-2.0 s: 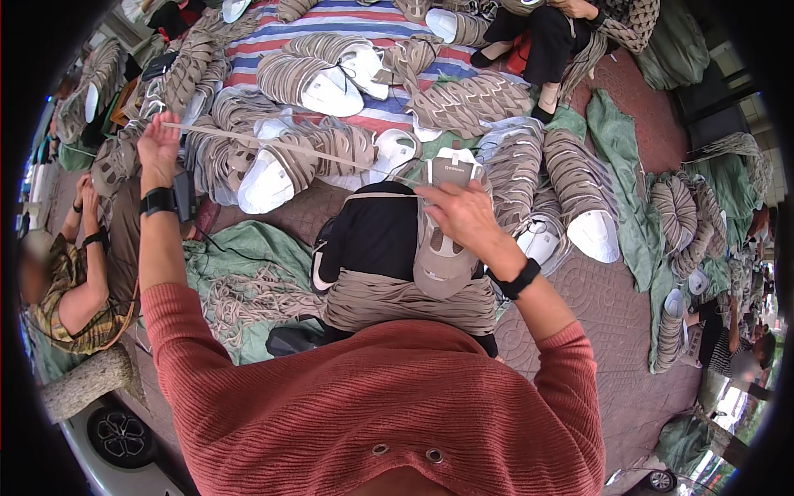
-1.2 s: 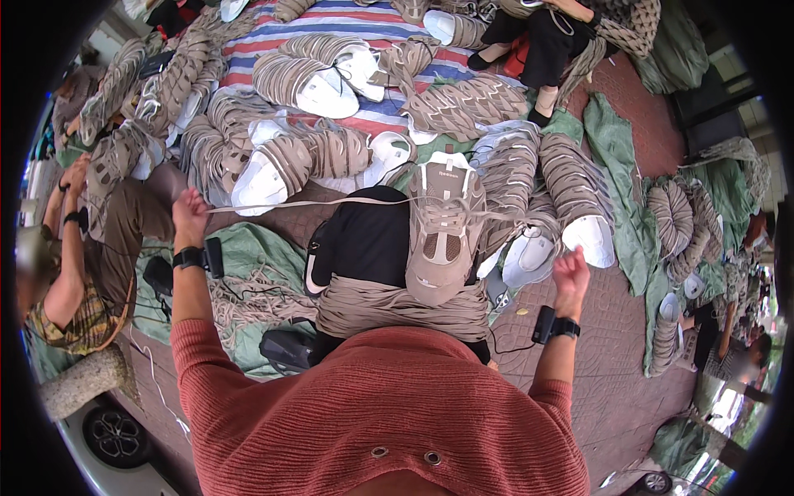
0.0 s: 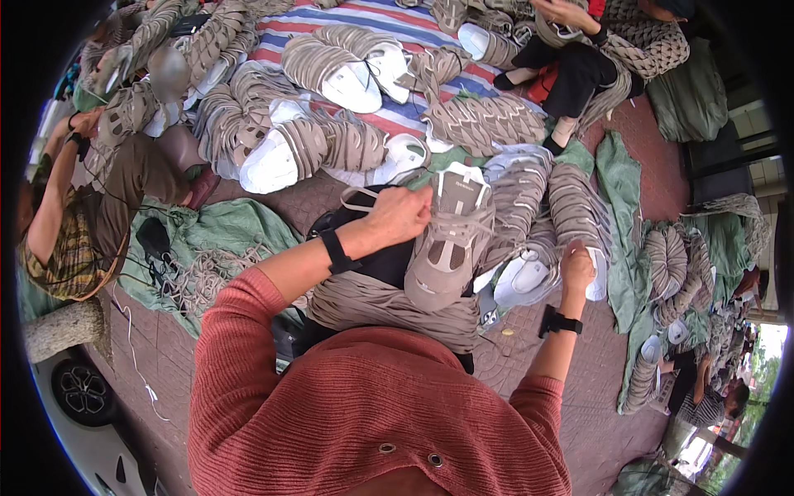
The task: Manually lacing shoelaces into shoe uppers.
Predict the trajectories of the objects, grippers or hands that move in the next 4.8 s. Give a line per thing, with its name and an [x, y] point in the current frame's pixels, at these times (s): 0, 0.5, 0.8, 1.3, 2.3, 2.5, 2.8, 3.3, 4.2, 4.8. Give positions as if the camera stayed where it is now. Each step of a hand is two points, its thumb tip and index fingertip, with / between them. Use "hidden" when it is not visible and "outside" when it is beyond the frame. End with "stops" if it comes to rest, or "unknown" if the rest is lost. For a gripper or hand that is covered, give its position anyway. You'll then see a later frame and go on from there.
taupe shoelace: [457, 224] [439, 213] [437, 214] [445, 221] [451, 226] [460, 227] [446, 209] [452, 209] [485, 251] [482, 248]
left hand: [424, 210]/[423, 206] [426, 211]/[422, 209] [427, 208]/[416, 206] [412, 210]/[409, 203] [446, 212]/[440, 208] [462, 218]/[456, 213] [371, 144]/[377, 151] [235, 206]/[243, 213] [479, 236]/[484, 228] [478, 243]/[480, 241]
right hand: [571, 251]/[575, 247] [445, 214]/[443, 205] [441, 213]/[436, 204] [484, 184]/[482, 190] [484, 237]/[470, 261] [488, 237]/[488, 245] [558, 263]/[557, 270] [559, 311]/[554, 315] [539, 248]/[532, 241] [504, 233]/[498, 238]

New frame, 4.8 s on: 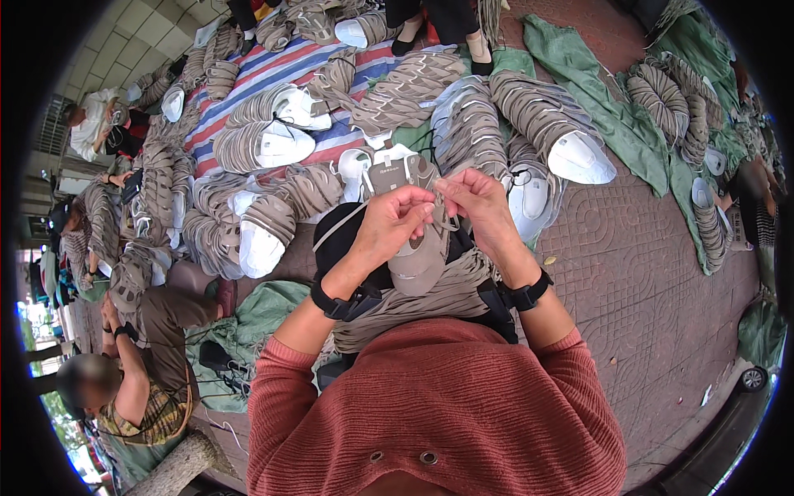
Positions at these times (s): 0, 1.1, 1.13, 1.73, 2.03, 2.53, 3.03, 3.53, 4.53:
taupe shoelace: [435, 208] [417, 197] [417, 196] [419, 201] [419, 205] [419, 202] [426, 201] [409, 197] [379, 192]
left hand: [430, 206]/[434, 203] [413, 197]/[412, 187] [412, 197]/[411, 186] [413, 203]/[413, 194] [411, 205]/[411, 193] [398, 201]/[398, 197] [398, 199]/[396, 195] [360, 195]/[359, 191] [391, 184]/[393, 174]
right hand: [444, 182]/[444, 189] [430, 198]/[430, 188] [430, 197]/[431, 187] [429, 201]/[429, 192] [429, 205]/[430, 194] [461, 179]/[461, 179] [456, 185]/[454, 209] [492, 151]/[489, 151] [395, 193]/[398, 188]

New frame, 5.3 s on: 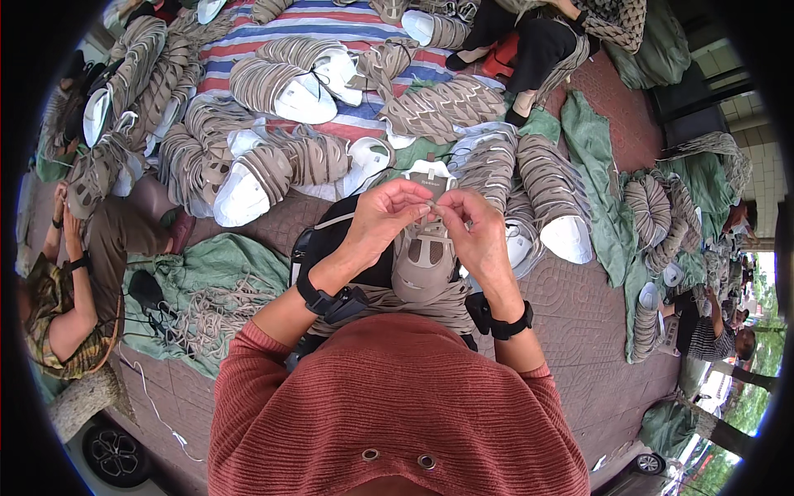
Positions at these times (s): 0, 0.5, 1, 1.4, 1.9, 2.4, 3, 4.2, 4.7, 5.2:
taupe shoelace: [429, 216] [431, 215] [431, 211] [428, 213] [433, 211] [437, 219] [445, 208] [446, 222] [444, 222] [438, 205]
left hand: [426, 207]/[430, 195] [425, 210]/[424, 198] [424, 213]/[422, 206] [417, 214]/[422, 208] [418, 192]/[418, 184] [430, 205]/[432, 196] [433, 201]/[435, 185] [388, 196]/[390, 182] [419, 195]/[421, 190] [440, 202]/[448, 194]
right hand: [442, 211]/[445, 204] [441, 214]/[444, 206] [440, 214]/[442, 207] [437, 218]/[441, 212] [454, 197]/[454, 193] [451, 199]/[450, 197] [454, 191]/[456, 193] [620, 214]/[614, 197] [641, 283]/[642, 274] [452, 208]/[448, 196]

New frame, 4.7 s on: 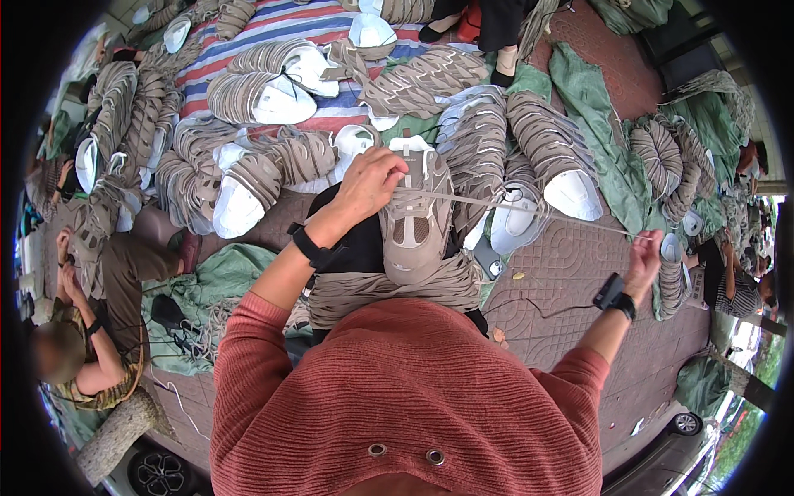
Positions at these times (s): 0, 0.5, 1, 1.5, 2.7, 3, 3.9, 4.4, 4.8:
taupe shoelace: [434, 197] [421, 181] [416, 187] [416, 199] [407, 199] [392, 189] [396, 192] [410, 194] [403, 195]
left hand: [400, 174]/[401, 169] [422, 178]/[429, 168] [414, 173]/[412, 167] [410, 188]/[413, 180] [389, 158]/[392, 156] [149, 102]/[145, 102] [182, 106]/[185, 114] [124, 116]/[124, 117] [190, 84]/[207, 84]
right hand: [657, 235]/[657, 225] [436, 182]/[430, 170] [427, 188]/[426, 178] [434, 194]/[438, 195] [428, 188]/[432, 170] [428, 187]/[433, 175] [429, 210]/[428, 208] [434, 190]/[436, 182] [417, 161]/[417, 143]

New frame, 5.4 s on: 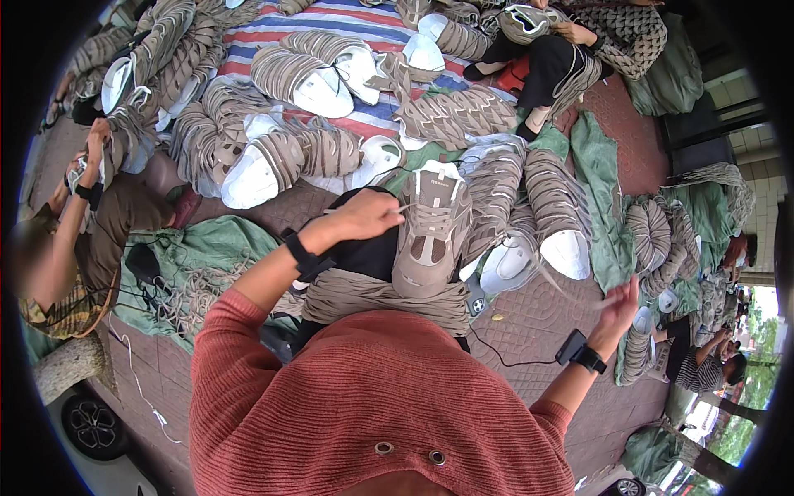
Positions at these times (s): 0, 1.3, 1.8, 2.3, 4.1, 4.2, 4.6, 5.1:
taupe shoelace: [433, 217] [428, 212] [405, 214] [424, 219] [434, 216] stops
left hand: [401, 220]/[386, 216] [327, 207]/[342, 212] [142, 206]/[153, 195] [408, 194]/[410, 190] [411, 184]/[416, 172] [420, 186]/[425, 176] [424, 205]/[425, 201] [424, 207]/[422, 201]
right hand: [635, 281]/[632, 274] [445, 182]/[447, 181] [442, 182]/[442, 181] [444, 185]/[445, 182] [596, 299]/[601, 291] [595, 314]/[597, 313] [459, 208]/[458, 200] [446, 209]/[450, 207]

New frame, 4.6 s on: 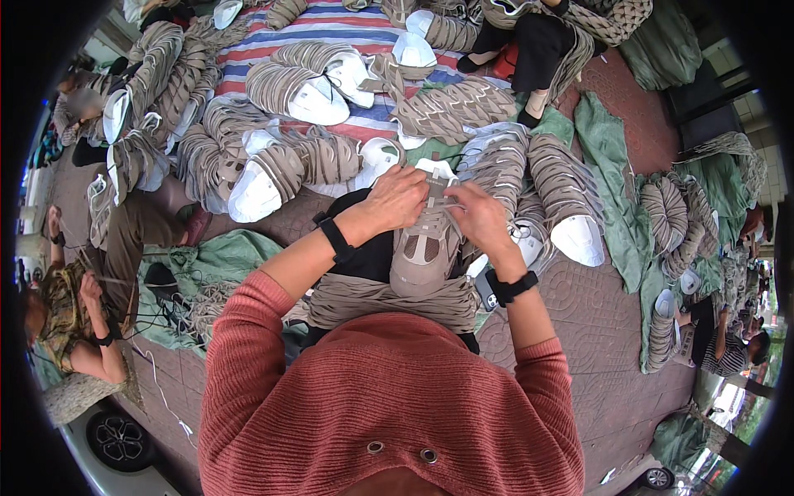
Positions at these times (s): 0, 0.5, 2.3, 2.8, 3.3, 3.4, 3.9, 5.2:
left hand: [418, 203]/[419, 199] [419, 204]/[417, 199] [454, 284]/[444, 274] [448, 282]/[444, 276] [419, 196]/[420, 190] [418, 195]/[420, 189] [284, 163]/[285, 153] [246, 200]/[249, 194]
right hand: [453, 202]/[452, 194] [441, 205]/[446, 202] [449, 200]/[452, 200] [444, 204]/[445, 202] [446, 198]/[446, 195] [443, 197]/[444, 193] [434, 224]/[433, 198] [607, 298]/[603, 293]

